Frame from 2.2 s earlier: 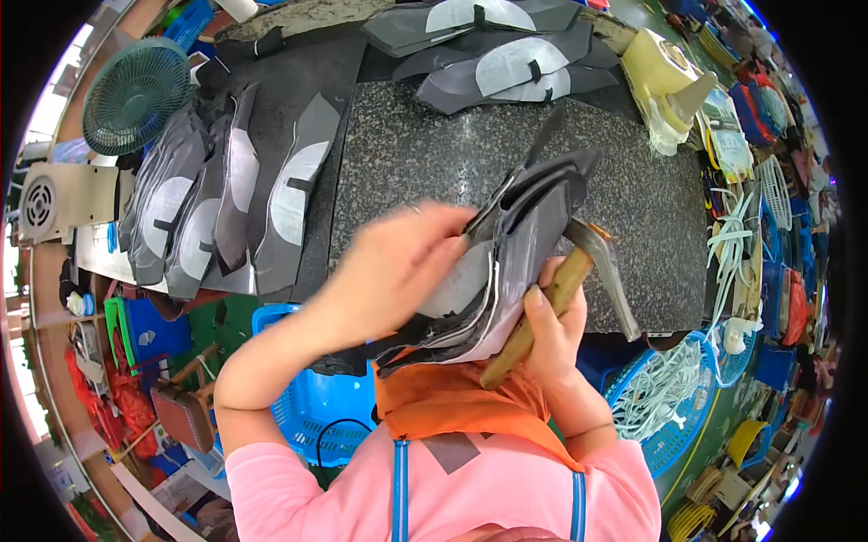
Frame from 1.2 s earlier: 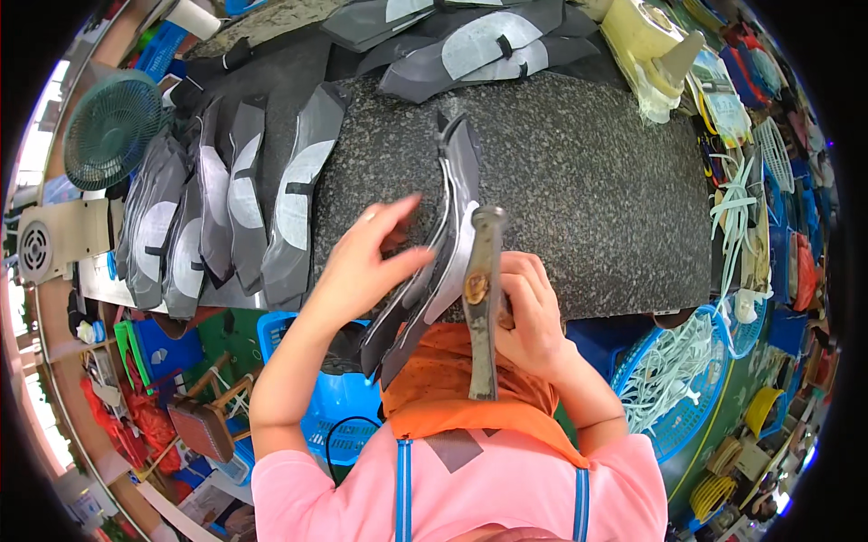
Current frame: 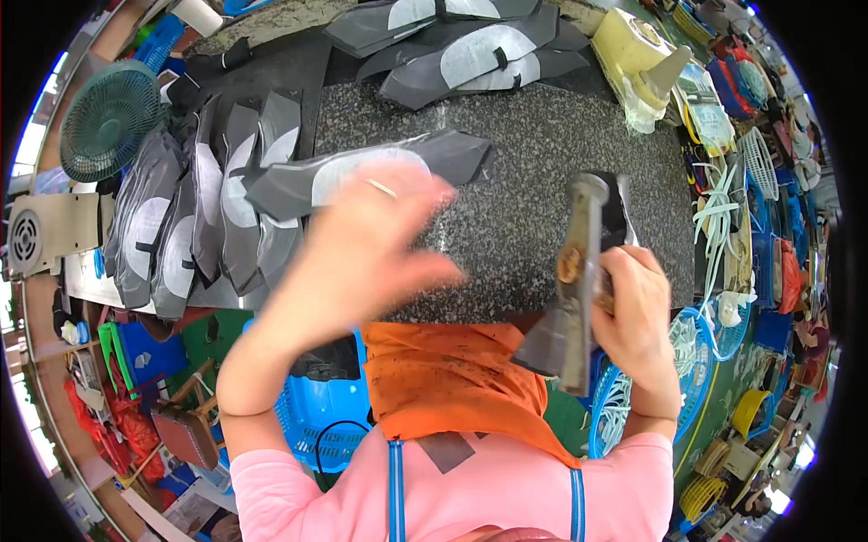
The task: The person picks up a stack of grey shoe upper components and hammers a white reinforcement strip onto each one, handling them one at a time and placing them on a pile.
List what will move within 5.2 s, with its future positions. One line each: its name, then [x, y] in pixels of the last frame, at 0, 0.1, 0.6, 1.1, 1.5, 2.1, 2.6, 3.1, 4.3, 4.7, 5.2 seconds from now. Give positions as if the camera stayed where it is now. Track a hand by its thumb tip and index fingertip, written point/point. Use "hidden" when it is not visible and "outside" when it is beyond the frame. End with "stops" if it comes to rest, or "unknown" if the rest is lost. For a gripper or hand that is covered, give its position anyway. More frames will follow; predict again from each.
hammer with wooden handle: [578, 271] [538, 269] [532, 263] [571, 284] [561, 287] [544, 279] [587, 254] [578, 259] [493, 298] [467, 300] [436, 292]
grey shoe upper with white patch: [610, 230] [576, 255] [430, 316] [475, 306] [459, 302] [482, 315] [509, 284] [516, 278] [478, 283] [471, 289] [467, 289]
left hand: [418, 259]/[426, 182] [499, 345]/[508, 271] [317, 288]/[328, 274] [500, 265]/[507, 256] [489, 277]/[503, 269] [474, 295]/[480, 286] [504, 256]/[518, 247] [501, 260]/[511, 250] [436, 276]/[442, 268] [393, 290]/[400, 279] [372, 297]/[371, 283]
right hand: [582, 290]/[592, 265] [549, 293]/[560, 266] [534, 288]/[544, 264] [584, 302]/[580, 256] [573, 286]/[585, 272] [548, 288]/[563, 272] [587, 267]/[591, 254] [581, 267]/[582, 253] [508, 291]/[514, 269] [469, 297]/[487, 279] [438, 292]/[462, 274]

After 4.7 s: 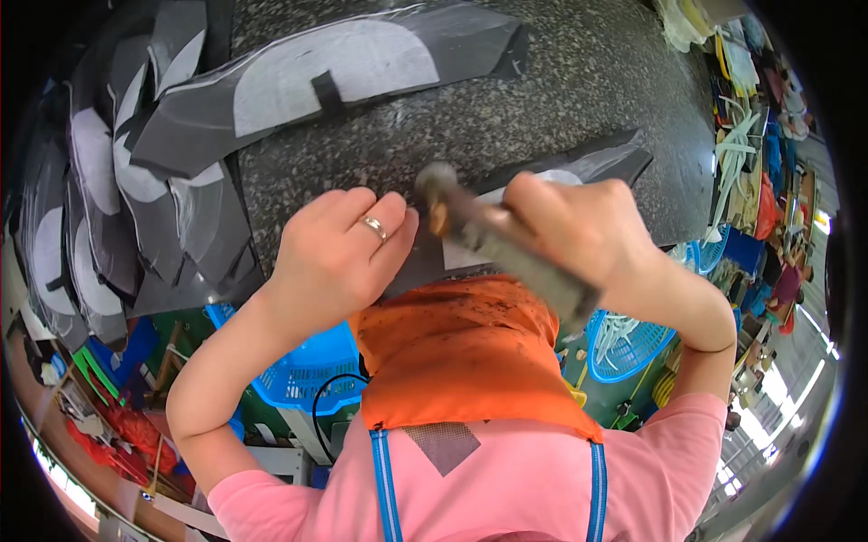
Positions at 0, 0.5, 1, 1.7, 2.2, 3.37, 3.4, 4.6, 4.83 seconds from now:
hammer with wooden handle: [495, 244] [454, 238] [647, 136] [642, 162] [620, 187] [624, 178] [626, 177] [574, 181] [546, 198]
grey shoe upper with white patch: [495, 224] [486, 221] [524, 210] outside stops
grey shoe upper with white patch: [332, 75] [332, 75] [332, 75] [482, 254] [485, 205] [537, 194] [537, 192] [503, 205] [495, 214]
left hand: [383, 232]/[394, 218] [352, 241]/[350, 227] [486, 264]/[529, 177] [535, 216]/[514, 200] [517, 175]/[539, 163] [517, 161]/[530, 138] [513, 165]/[531, 143] [444, 189]/[458, 175] [430, 202]/[445, 193]
right hand: [497, 239]/[523, 215] [458, 239]/[492, 211] [597, 151]/[629, 79] [625, 174]/[632, 151] [624, 203]/[635, 191] [617, 184]/[625, 175] [618, 182]/[626, 173] [557, 191]/[576, 183] [534, 203]/[544, 188]

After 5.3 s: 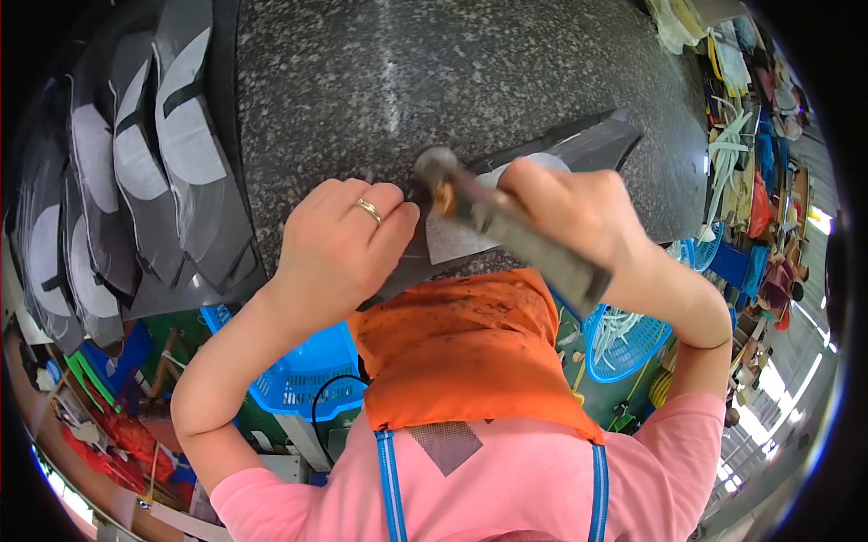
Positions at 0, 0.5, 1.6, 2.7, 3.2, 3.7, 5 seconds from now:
hammer with wooden handle: [505, 224] [436, 264] [679, 125] [600, 172] [584, 183] stops
grey shoe upper with white patch: [190, 122] [190, 122] [190, 122] [451, 215] [452, 220] [452, 239] [517, 205]
left hand: [392, 223]/[397, 210] [344, 246]/[345, 233] unknown
right hand: [500, 216]/[515, 198] [433, 251]/[474, 221] [647, 125]/[655, 105] [595, 192]/[604, 179] [588, 194]/[597, 179] [584, 199]/[596, 186] [577, 193]/[590, 180]

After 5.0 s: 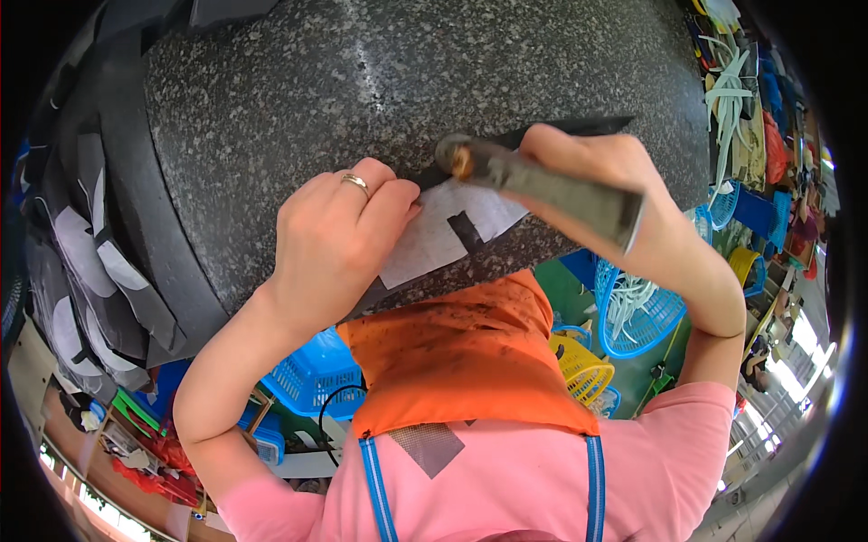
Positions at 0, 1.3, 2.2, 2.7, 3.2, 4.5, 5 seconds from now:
hammer with wooden handle: [536, 183] [372, 290] [381, 222] [703, 150] [634, 114] [558, 152] [629, 185]
grey shoe upper with white patch: [448, 228] [381, 271] [415, 243] hidden hidden hidden hidden
grey shoe upper with white patch: [79, 251] [79, 251] [79, 251] [79, 251] [64, 261] [394, 281] [408, 309]
left hand: [395, 213]/[409, 194] [298, 290]/[294, 279] [314, 312]/[293, 278] unknown
right hand: [522, 198]/[538, 178] [372, 286]/[400, 255] [404, 222]/[380, 176] [652, 123]/[640, 107] [576, 109]/[582, 79] [516, 222]/[524, 179] [605, 285]/[597, 231]

